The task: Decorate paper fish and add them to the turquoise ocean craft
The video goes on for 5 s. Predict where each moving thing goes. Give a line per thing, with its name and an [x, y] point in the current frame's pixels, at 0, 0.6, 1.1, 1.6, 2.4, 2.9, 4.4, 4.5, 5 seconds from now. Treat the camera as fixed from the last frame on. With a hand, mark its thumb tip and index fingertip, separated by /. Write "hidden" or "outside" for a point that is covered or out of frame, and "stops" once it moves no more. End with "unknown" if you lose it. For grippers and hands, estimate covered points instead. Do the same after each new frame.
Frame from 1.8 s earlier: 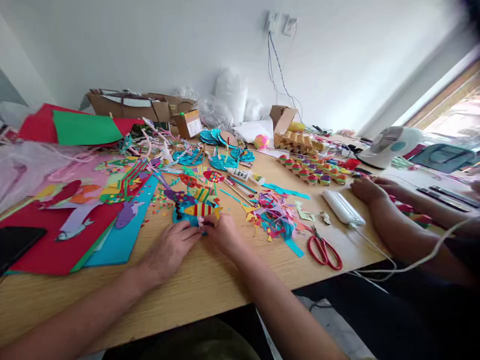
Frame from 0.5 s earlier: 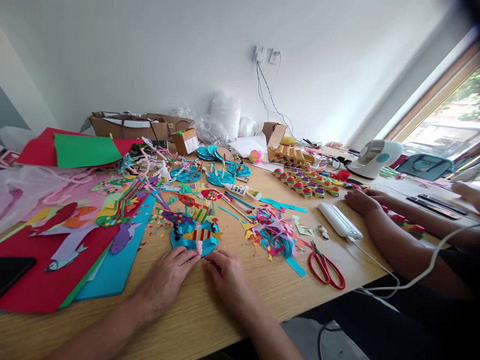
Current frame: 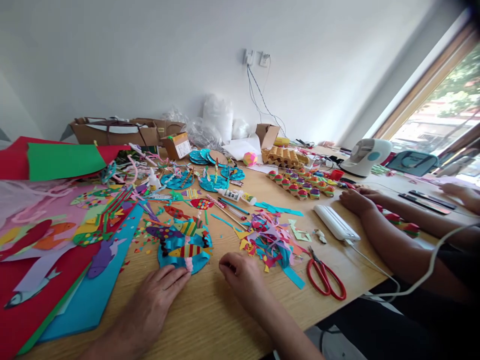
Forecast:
red and green striped paper fish: [204, 234] [206, 234] [205, 236] [208, 227] [210, 231] [209, 225] [208, 219] [208, 220] [209, 224]
right hand: [223, 267]/[215, 272] [203, 247]/[202, 237] [200, 243]/[202, 240] [207, 244]/[207, 243] [208, 246]/[206, 243] [208, 246]/[205, 237] [211, 225]/[211, 227] [211, 227]/[210, 229] [213, 228]/[212, 232]

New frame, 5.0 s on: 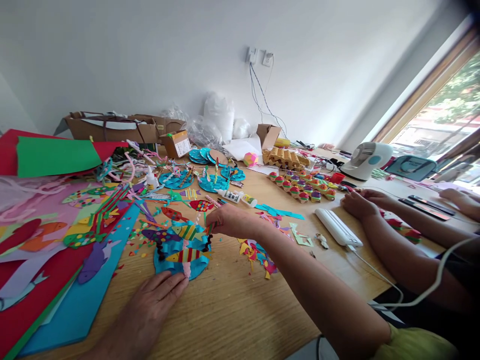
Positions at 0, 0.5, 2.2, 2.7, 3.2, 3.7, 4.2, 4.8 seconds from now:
red and green striped paper fish: [209, 227] [207, 227] [212, 237] [210, 241] [209, 239] [212, 239] [213, 239] [207, 232]
right hand: [213, 232]/[211, 236] [212, 231]/[208, 233] [207, 250]/[204, 250] [207, 252]/[206, 253] [208, 252]/[208, 251] [207, 249]/[209, 250] [210, 249]/[210, 252] [229, 252]/[227, 255]

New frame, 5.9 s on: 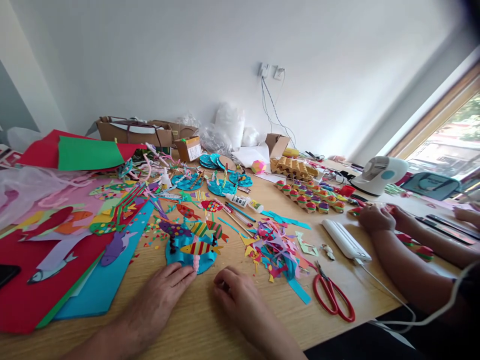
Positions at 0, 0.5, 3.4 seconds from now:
left hand: [169, 287]/[199, 274] [169, 285]/[202, 273] [182, 281]/[194, 276]
right hand: [219, 291]/[213, 288] [226, 243]/[223, 247] [218, 237]/[216, 241]

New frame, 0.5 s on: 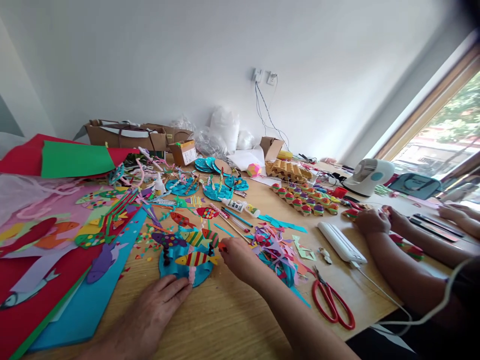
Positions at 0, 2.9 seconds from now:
left hand: [163, 300]/[198, 286] [177, 295]/[190, 289]
right hand: [223, 251]/[220, 256] [215, 245]/[212, 249]

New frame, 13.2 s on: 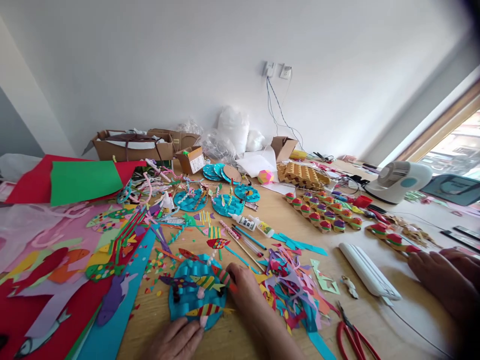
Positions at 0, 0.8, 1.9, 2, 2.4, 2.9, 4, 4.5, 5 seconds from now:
left hand: [189, 346]/[203, 333] [182, 347]/[206, 329] [182, 347]/[206, 331] [179, 350]/[205, 331] [176, 350]/[205, 331] [178, 349]/[207, 332] [185, 347]/[204, 332] [185, 342]/[204, 331] [175, 349]/[204, 332]

